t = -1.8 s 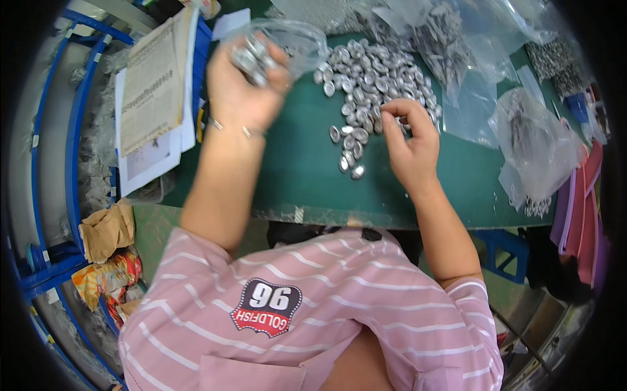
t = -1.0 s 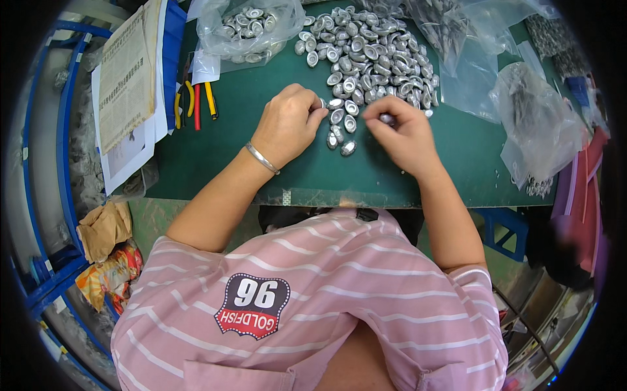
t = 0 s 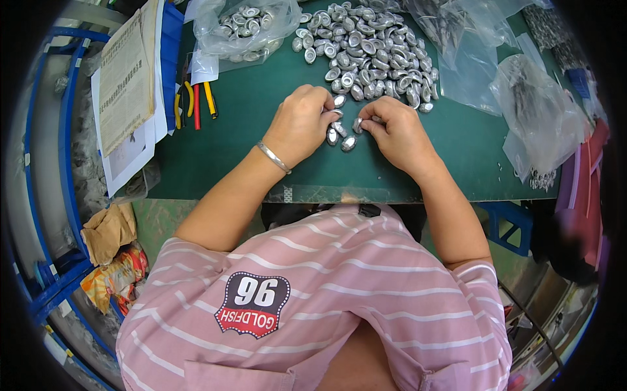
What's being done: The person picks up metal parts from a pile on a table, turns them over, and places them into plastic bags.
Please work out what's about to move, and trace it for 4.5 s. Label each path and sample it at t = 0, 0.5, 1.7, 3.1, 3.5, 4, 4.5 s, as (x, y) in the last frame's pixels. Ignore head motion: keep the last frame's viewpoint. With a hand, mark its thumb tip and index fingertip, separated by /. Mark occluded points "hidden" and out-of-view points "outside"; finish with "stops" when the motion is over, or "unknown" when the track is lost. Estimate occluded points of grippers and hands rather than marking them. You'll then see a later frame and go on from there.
handful of silver oval metal parts: (333, 113) (294, 108) (340, 101) (304, 106) (312, 87) (303, 90) (333, 109)
handful of silver oval metal parts: (361, 124) hidden hidden (363, 91) (400, 95) (403, 106) (407, 117)
left hand: (336, 111)/(328, 107) (318, 118)/(320, 109) (349, 124)/(350, 115) (323, 80)/(322, 92) (331, 89)/(324, 83) (328, 92)/(325, 85) (337, 112)/(337, 100)
right hand: (363, 122)/(365, 119) (352, 155)/(360, 138) (366, 88)/(372, 78) (366, 97)/(366, 93) (399, 70)/(392, 70) (348, 99)/(355, 95) (399, 93)/(388, 93)

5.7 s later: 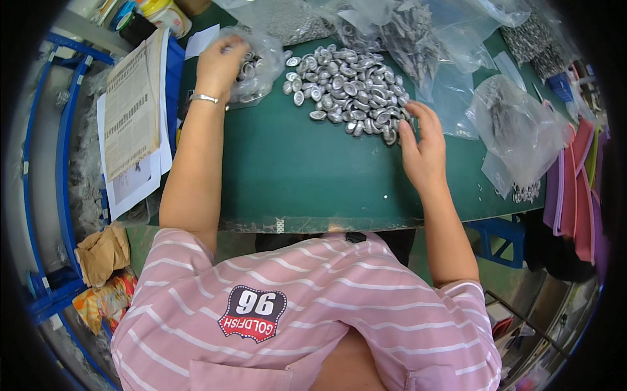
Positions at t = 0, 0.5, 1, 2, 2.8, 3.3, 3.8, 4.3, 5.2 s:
handful of silver oval metal parts: hidden hidden hidden (311, 142) (316, 141) (320, 140) (328, 158) (326, 154) (319, 135)
handful of silver oval metal parts: hidden hidden hidden hidden hidden (396, 166) (411, 161) (403, 179) (386, 179)
left hand: (245, 44)/(241, 44) (335, 137)/(337, 122) (325, 156)/(321, 147) (330, 146)/(328, 140) (350, 153)/(356, 142) (346, 151)/(340, 146) (355, 168)/(355, 161) (348, 163)/(347, 155) (346, 144)/(341, 140)
right hand: (403, 122)/(410, 107) (351, 159)/(359, 126) (380, 160)/(383, 149) (373, 138)/(375, 137) (375, 159)/(379, 157) (384, 165)/(387, 162) (418, 148)/(408, 148) (391, 179)/(392, 170) (370, 177)/(376, 168)

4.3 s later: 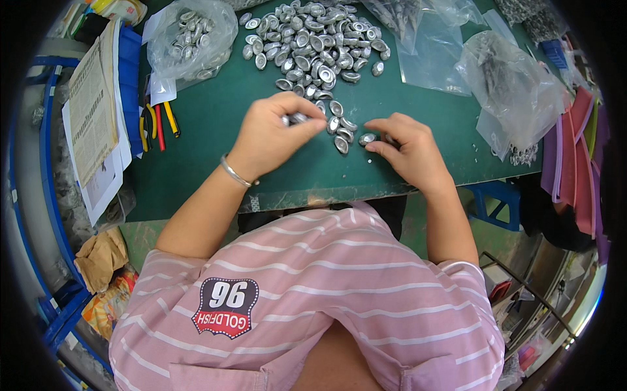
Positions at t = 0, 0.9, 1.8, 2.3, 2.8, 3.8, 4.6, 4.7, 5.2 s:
handful of silver oval metal parts: (295, 119) (284, 99) (263, 108) (308, 101) (266, 114) hidden hidden hidden hidden
handful of silver oval metal parts: (388, 140) (369, 140) (394, 115) (385, 113) (364, 86) hidden hidden hidden hidden
silver oval metal part: hidden (304, 126) (304, 126) (304, 126) (304, 126) (335, 120) (457, 102) (505, 106) (352, 135)
left hand: (321, 127)/(320, 117) (316, 105)/(311, 102) (266, 84)/(289, 76) (325, 103)/(320, 100) (251, 79)/(278, 79) (219, 34)/(217, 20) (304, 108)/(305, 85) (302, 111)/(303, 88) (359, 153)/(361, 127)
right hand: (374, 140)/(375, 131) (350, 139)/(356, 130) (391, 95)/(383, 96) (384, 88)/(375, 83) (340, 89)/(342, 84) (333, 124)/(350, 105) (448, 107)/(457, 108) (497, 106)/(504, 109) (363, 143)/(364, 135)

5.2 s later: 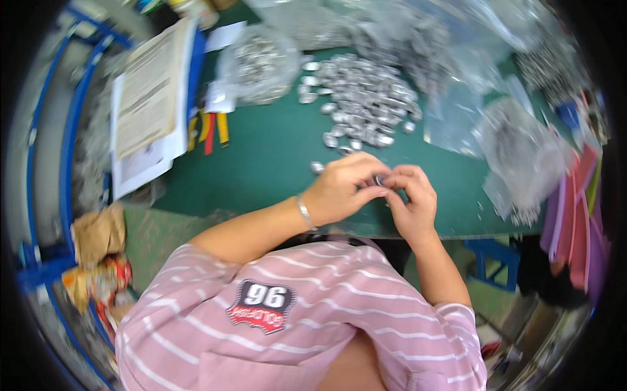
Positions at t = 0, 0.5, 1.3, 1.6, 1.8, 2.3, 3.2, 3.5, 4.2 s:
silver oval metal part: (378, 180) hidden hidden (296, 179) (302, 178) (297, 179) (294, 182) (293, 181) (290, 167)
thin metal pick: hidden hidden hidden (319, 145) (329, 173) (305, 177) (299, 183) (299, 169) hidden
left hand: (381, 195)/(387, 174) (238, 159)/(236, 155) (239, 184)/(242, 186) (297, 191)/(292, 162) (306, 191)/(305, 168) (302, 190)/(301, 170) (293, 185)/(291, 173) (293, 188)/(290, 174) (300, 178)/(293, 165)
right hand: (385, 188)/(388, 181) (285, 158)/(282, 151) (269, 185)/(253, 177) (328, 137)/(326, 134) (332, 173)/(333, 168) (312, 181)/(314, 175) (309, 192)/(313, 191) (308, 169)/(314, 168) (294, 166)/(296, 157)

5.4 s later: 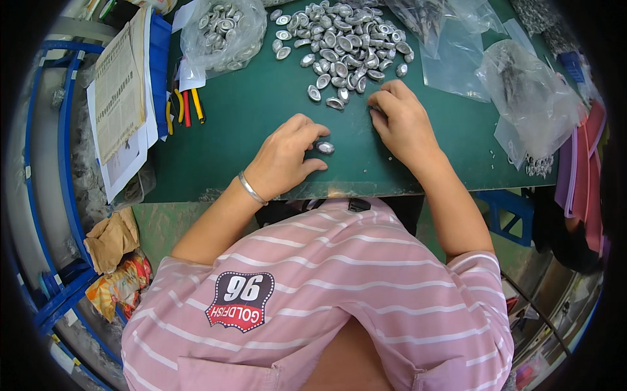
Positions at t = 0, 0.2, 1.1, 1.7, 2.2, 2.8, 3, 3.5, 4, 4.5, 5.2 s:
handful of silver oval metal parts: hidden hidden (333, 103) (329, 83) (332, 108) (335, 116) (334, 116) (349, 114) (276, 74) (298, 93) (307, 83)
handful of silver oval metal parts: hidden hidden (390, 107) hidden hidden (364, 106) (403, 108) (365, 120) (360, 97) (355, 75) (377, 80)
left hand: (320, 161)/(326, 140) (326, 156)/(330, 138) (328, 106)/(328, 97) (339, 86)/(333, 79) (335, 92)/(339, 100) (329, 97)/(341, 100) (329, 97)/(340, 99) (346, 117)/(351, 102) (304, 73)/(300, 74) (319, 92)/(315, 89) (323, 88)/(318, 79)
right hand: (377, 112)/(375, 102) (382, 121)/(381, 108) (384, 110)/(394, 100) (366, 84)/(362, 73) (381, 97)/(379, 93) (359, 108)/(359, 94) (400, 96)/(392, 85) (367, 121)/(368, 112) (347, 86)/(358, 81) (348, 81)/(347, 67) (377, 78)/(374, 74)

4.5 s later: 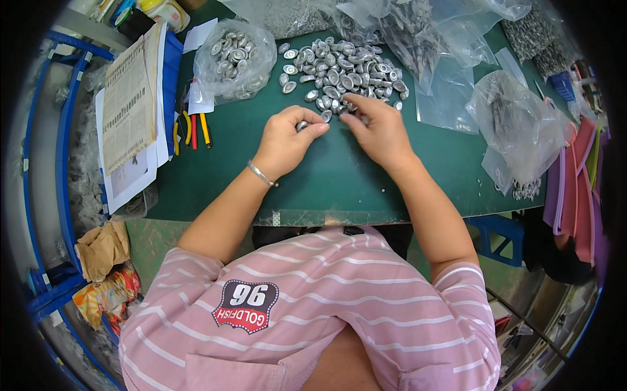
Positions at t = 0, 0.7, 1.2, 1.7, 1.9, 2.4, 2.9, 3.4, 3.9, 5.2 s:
pile of silver oval metal parts: (347, 72) (347, 72) (347, 72) (347, 72) (347, 72) (345, 80) (348, 135) (354, 133) stops
handful of silver oval metal parts: (302, 126) (310, 117) (300, 137) (302, 123) (218, 48) hidden hidden hidden hidden hidden
handful of silver oval metal parts: (355, 111) (375, 118) (391, 123) hidden hidden hidden hidden hidden hidden hidden
left hand: (321, 126)/(317, 123) (324, 123)/(321, 113) (315, 119)/(322, 122) (289, 90)/(299, 94) (205, 32)/(213, 34) (330, 51)/(323, 41) (340, 116)/(333, 100) (331, 67)/(326, 52) (346, 156)/(349, 133) (347, 152)/(337, 147)
right hand: (348, 117)/(348, 103) (375, 116)/(373, 112) (381, 110)/(376, 100) (335, 131)/(331, 119) (387, 107)/(384, 99) (357, 65)/(360, 46) (347, 134)/(349, 106) (336, 68)/(330, 59) (397, 171)/(400, 162) (377, 170)/(386, 158)

